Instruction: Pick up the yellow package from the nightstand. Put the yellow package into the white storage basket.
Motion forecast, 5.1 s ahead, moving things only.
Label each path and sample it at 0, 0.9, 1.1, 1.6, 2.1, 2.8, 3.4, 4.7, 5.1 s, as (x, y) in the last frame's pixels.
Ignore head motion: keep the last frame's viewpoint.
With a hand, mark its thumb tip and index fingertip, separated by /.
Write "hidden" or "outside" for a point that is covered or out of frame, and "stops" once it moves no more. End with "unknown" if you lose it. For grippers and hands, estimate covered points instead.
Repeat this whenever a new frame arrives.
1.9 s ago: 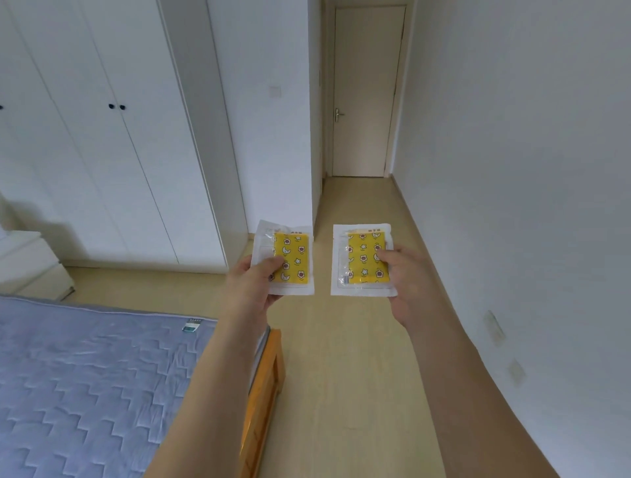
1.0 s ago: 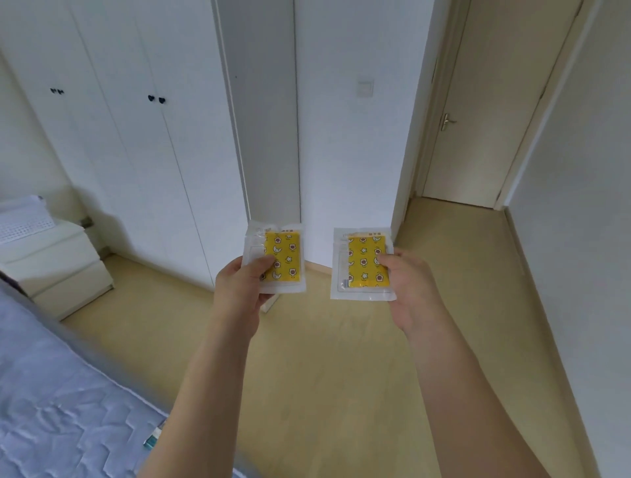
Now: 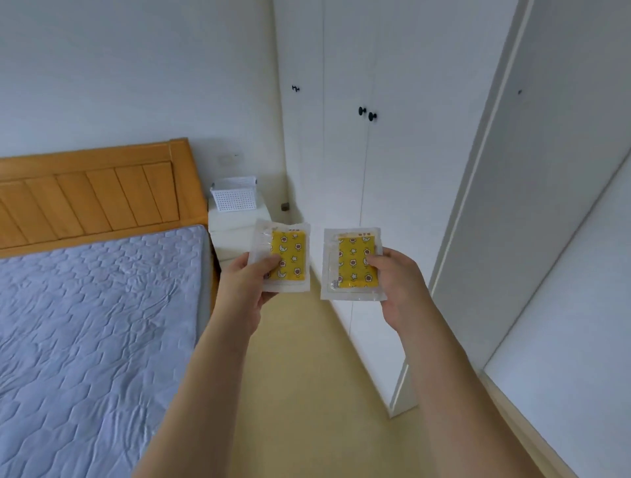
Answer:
yellow package with white border: (284, 256) (221, 154) (223, 132) (220, 129) (231, 138) (251, 191) (241, 188) (241, 193) (240, 193)
yellow package with white border: (354, 263) (254, 154) (252, 133) (245, 127) (254, 134) (264, 171) (259, 179) (251, 199) (249, 197)
left hand: (278, 258)/(275, 250) (219, 162)/(216, 161) (220, 139)/(216, 138) (217, 136)/(215, 135) (230, 145)/(229, 145) (249, 193)/(247, 197) (245, 191)/(245, 193) (241, 200)/(243, 199) (243, 199)/(243, 199)
right hand: (367, 260)/(360, 250) (260, 157)/(257, 154) (258, 137)/(256, 132) (251, 131)/(249, 126) (258, 135)/(256, 132) (265, 165)/(265, 167) (260, 174)/(259, 173) (246, 193)/(248, 197) (247, 190)/(249, 193)

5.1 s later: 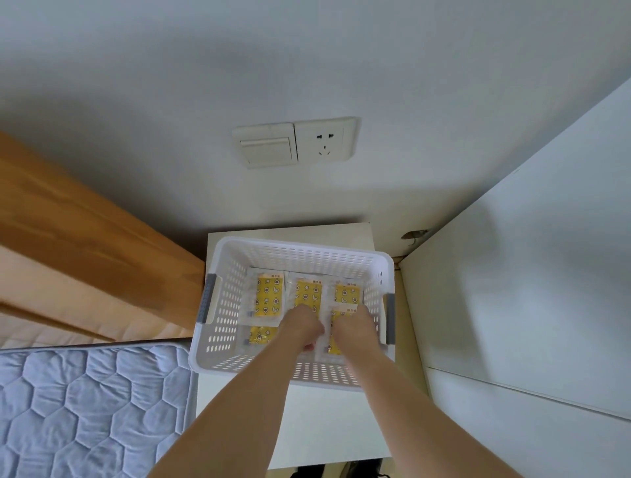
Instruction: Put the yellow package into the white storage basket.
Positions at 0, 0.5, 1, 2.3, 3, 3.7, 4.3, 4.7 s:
yellow package with white border: (308, 299) (304, 359) hidden hidden hidden hidden hidden hidden
yellow package with white border: (339, 327) (355, 404) hidden hidden hidden hidden hidden hidden
left hand: (314, 331)/(317, 337) (230, 311)/(227, 319) unknown
right hand: (338, 325)/(341, 311) (318, 316)/(317, 289) unknown

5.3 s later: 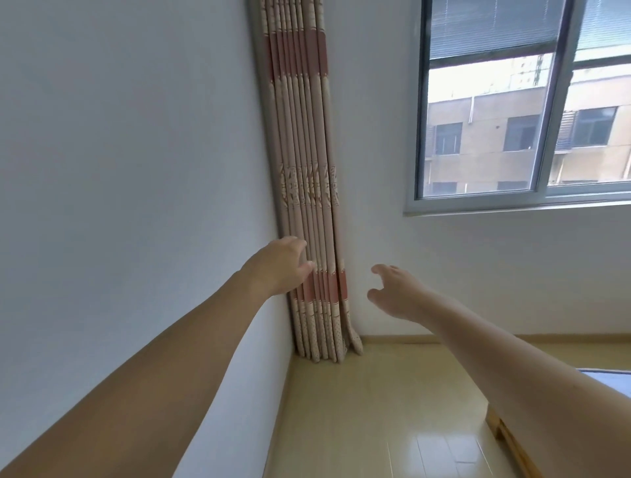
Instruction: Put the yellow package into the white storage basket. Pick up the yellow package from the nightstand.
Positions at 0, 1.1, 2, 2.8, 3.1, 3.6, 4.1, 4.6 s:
left hand: (311, 260)/(301, 248) (411, 193)/(411, 186) (512, 169)/(517, 166) outside outside outside outside outside
right hand: (375, 285)/(375, 273) (426, 203)/(433, 197) (526, 178)/(536, 175) outside outside outside outside outside

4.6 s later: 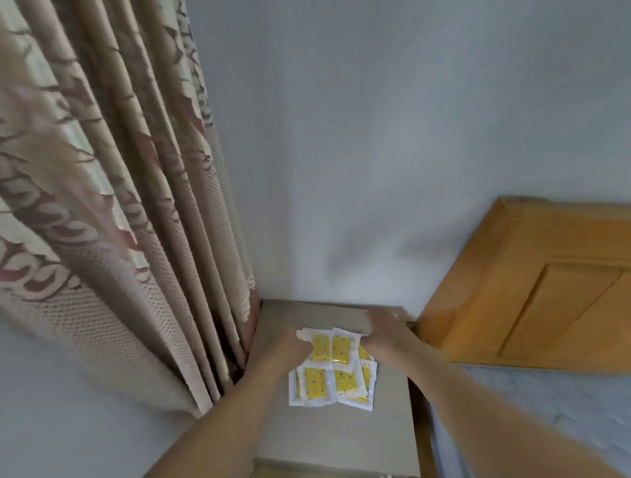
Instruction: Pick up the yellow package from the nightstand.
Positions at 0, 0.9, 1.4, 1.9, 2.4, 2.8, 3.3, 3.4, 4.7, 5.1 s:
yellow package with white border: (315, 383) (314, 385) (309, 388) (307, 388) (316, 348) (383, 254) outside outside hidden hidden
yellow package with white border: (342, 349) (342, 349) (341, 349) (341, 345) (360, 323) (454, 262) outside outside hidden hidden
left hand: (305, 343)/(301, 344) (315, 369)/(292, 372) (307, 375)/(305, 374) (304, 379)/(304, 378) (313, 339)/(313, 337) (376, 244)/(367, 249) outside outside unknown
right hand: (367, 337)/(365, 319) (345, 332)/(347, 323) (351, 333)/(348, 326) (345, 333)/(347, 334) (373, 315)/(364, 313) (475, 259)/(470, 261) outside unknown

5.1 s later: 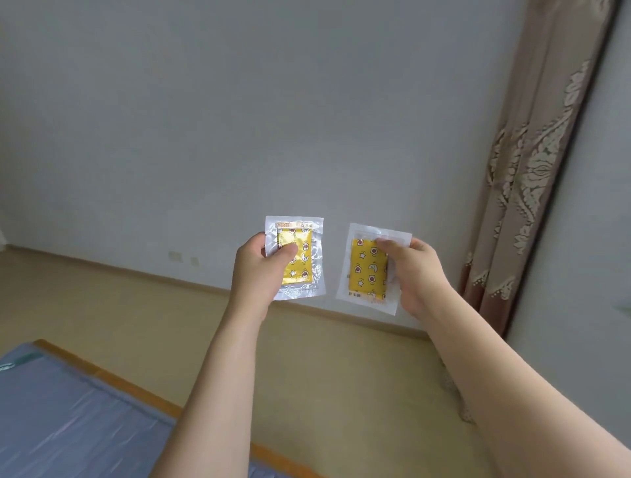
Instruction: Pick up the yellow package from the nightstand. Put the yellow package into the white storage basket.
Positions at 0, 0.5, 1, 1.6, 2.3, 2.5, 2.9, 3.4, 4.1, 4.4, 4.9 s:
yellow package with white border: (295, 257) (336, 210) (283, 190) (196, 179) (89, 185) (67, 185) (10, 189) outside outside outside outside
yellow package with white border: (371, 269) (382, 212) (316, 187) (223, 178) (121, 180) (97, 179) (37, 184) outside outside outside outside
left hand: (296, 245)/(293, 243) (335, 205)/(335, 202) (281, 186)/(280, 186) (194, 176)/(192, 174) (86, 182)/(83, 180) (63, 182)/(61, 180) (7, 187)/(6, 187) outside outside outside outside
right hand: (378, 242)/(376, 240) (386, 197)/(387, 197) (317, 178)/(316, 177) (223, 170)/(221, 169) (118, 173)/(117, 173) (94, 172)/(93, 172) (33, 178)/(32, 178) outside outside outside outside

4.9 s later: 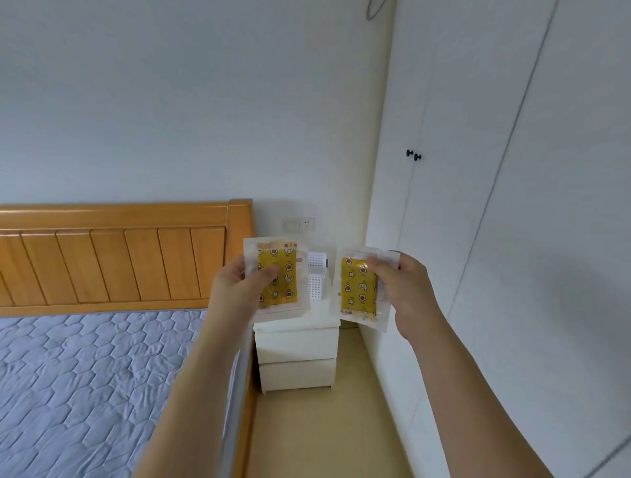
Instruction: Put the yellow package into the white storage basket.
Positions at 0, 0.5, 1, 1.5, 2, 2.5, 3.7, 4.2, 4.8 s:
yellow package with white border: (277, 276) (288, 212) (289, 207) (288, 247) (286, 282) (286, 282) hidden hidden hidden
yellow package with white border: (361, 287) (332, 215) (318, 211) (307, 248) (299, 284) (298, 284) hidden hidden hidden
left hand: (277, 268)/(276, 257) (288, 206)/(286, 204) (289, 203)/(288, 199) (285, 244)/(287, 244) (284, 277)/(284, 279) (279, 280)/(277, 283) (244, 229)/(234, 225) (135, 279)/(94, 278) unknown
right hand: (370, 260)/(367, 260) (339, 201)/(338, 201) (323, 204)/(321, 204) (313, 243)/(311, 244) (306, 277)/(303, 279) (306, 279)/(301, 277) (259, 226)/(252, 225) (167, 264)/(137, 261) unknown

